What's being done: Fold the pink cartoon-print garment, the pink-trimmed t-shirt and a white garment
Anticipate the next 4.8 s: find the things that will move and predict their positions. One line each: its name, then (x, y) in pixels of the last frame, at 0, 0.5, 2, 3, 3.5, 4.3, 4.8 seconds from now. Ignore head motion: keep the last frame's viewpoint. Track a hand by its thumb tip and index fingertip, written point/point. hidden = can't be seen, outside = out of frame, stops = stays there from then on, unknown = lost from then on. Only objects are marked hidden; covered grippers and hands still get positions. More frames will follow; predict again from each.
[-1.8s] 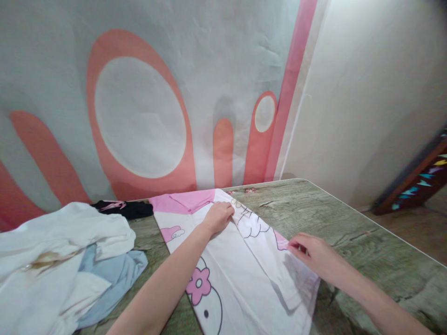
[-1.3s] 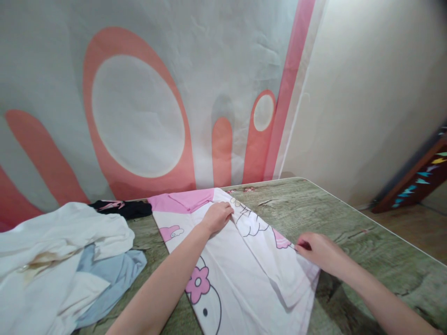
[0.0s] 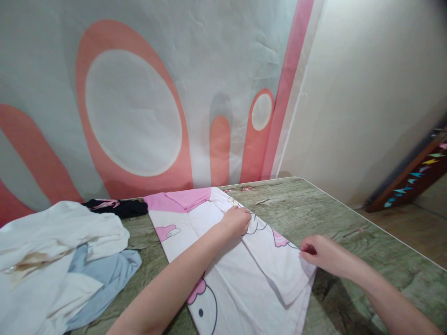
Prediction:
left hand: (251, 222)/(250, 223) (250, 221)/(253, 213) unknown
right hand: (305, 255)/(307, 261) (310, 252)/(311, 256) (239, 235)/(238, 228) (246, 223)/(243, 222) (275, 225)/(274, 225) (293, 247)/(292, 241) (294, 245)/(293, 242)

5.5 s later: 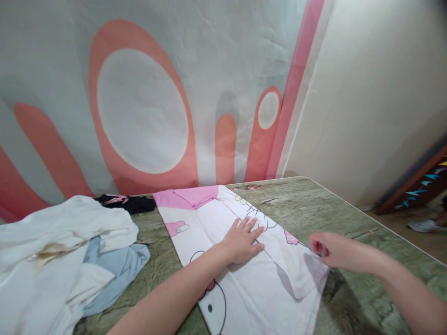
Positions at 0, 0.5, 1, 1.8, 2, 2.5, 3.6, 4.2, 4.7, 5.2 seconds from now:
left hand: (265, 246)/(268, 230) (262, 240)/(262, 224) (257, 236)/(256, 219) (258, 238)/(259, 226) (261, 242)/(262, 235) (276, 260)/(280, 261) (298, 268)/(304, 255) (309, 284)/(317, 282) (265, 234)/(258, 218) (259, 239)/(252, 220)
right hand: (328, 258)/(317, 254) (335, 279)/(309, 270) (297, 284)/(284, 273) (316, 267)/(296, 268) (319, 279)/(303, 277) (307, 247)/(314, 253) (311, 245)/(314, 249) (312, 246)/(315, 250) (268, 232)/(261, 217) unknown

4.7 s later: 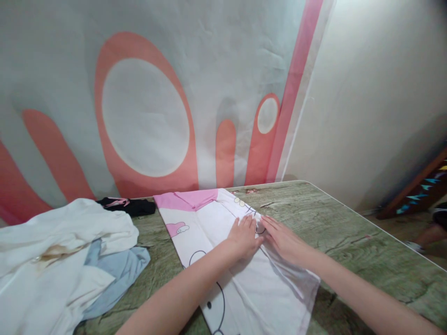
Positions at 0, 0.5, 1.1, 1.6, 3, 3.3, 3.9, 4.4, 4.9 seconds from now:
left hand: (265, 238)/(258, 222) (259, 244)/(253, 224) (260, 238)/(256, 222) (239, 225)/(238, 219) (257, 213)/(274, 223) (263, 216)/(283, 221) (277, 226)/(297, 237) (297, 249)/(314, 250) (330, 301)/(349, 323)

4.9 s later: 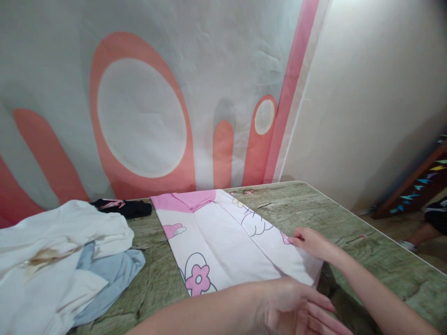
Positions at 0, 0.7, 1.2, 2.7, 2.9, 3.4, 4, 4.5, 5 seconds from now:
left hand: (324, 300)/(343, 322) (286, 271)/(283, 248) (292, 288)/(285, 253) (268, 230)/(276, 223) (271, 224)/(274, 224) (269, 223)/(271, 222) (259, 212)/(270, 220) (257, 211)/(269, 216) (268, 219)/(287, 229)
right hand: (290, 239)/(297, 244) (285, 232)/(279, 225) (274, 239)/(268, 223) (285, 230)/(281, 231) (286, 237)/(282, 230) (302, 224)/(293, 223) (305, 228)/(296, 230) (305, 230)/(296, 233) (300, 242)/(294, 246)

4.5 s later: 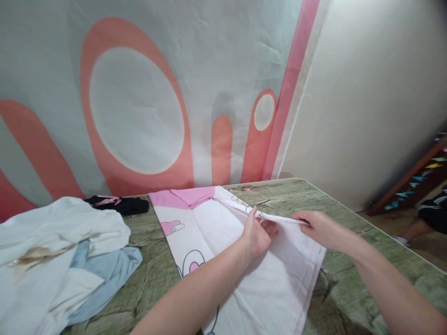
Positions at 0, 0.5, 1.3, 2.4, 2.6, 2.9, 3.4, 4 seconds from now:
left hand: (256, 209)/(268, 214) (267, 216)/(286, 226) (305, 264)/(314, 262) (293, 292)/(297, 269) (294, 291)/(292, 268) (236, 240)/(236, 226) (200, 231)/(195, 214) unknown
right hand: (304, 227)/(295, 230) (299, 239)/(293, 243) (313, 246)/(307, 244) (296, 234)/(295, 234) (271, 227)/(259, 216) (243, 218)/(237, 204) (240, 223)/(237, 209) (239, 224)/(240, 212)

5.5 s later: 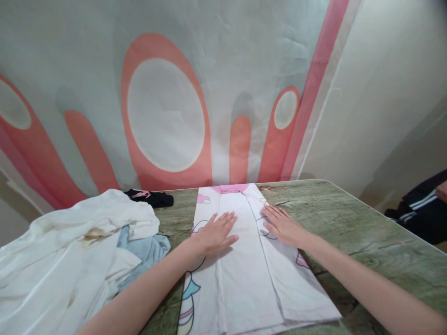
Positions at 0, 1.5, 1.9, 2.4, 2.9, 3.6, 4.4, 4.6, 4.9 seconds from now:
pink cartoon-print garment: (241, 242) (242, 241) (242, 241) (242, 241) (242, 241) (239, 234) (237, 229) stops
left hand: (238, 238)/(239, 218) (274, 260)/(268, 246) (268, 249)/(268, 229) (271, 249)/(265, 228) (279, 266)/(267, 236) (217, 225)/(216, 212) (218, 227)/(218, 214) (217, 248)/(218, 229) (214, 274)/(219, 248)
right hand: (265, 225)/(263, 209) (304, 274)/(295, 246) (269, 222)/(266, 209) (260, 204)/(260, 196) (248, 200)/(250, 192) (251, 208)/(253, 198) (259, 234)/(258, 216) (260, 236)/(258, 217) (260, 239)/(256, 221)

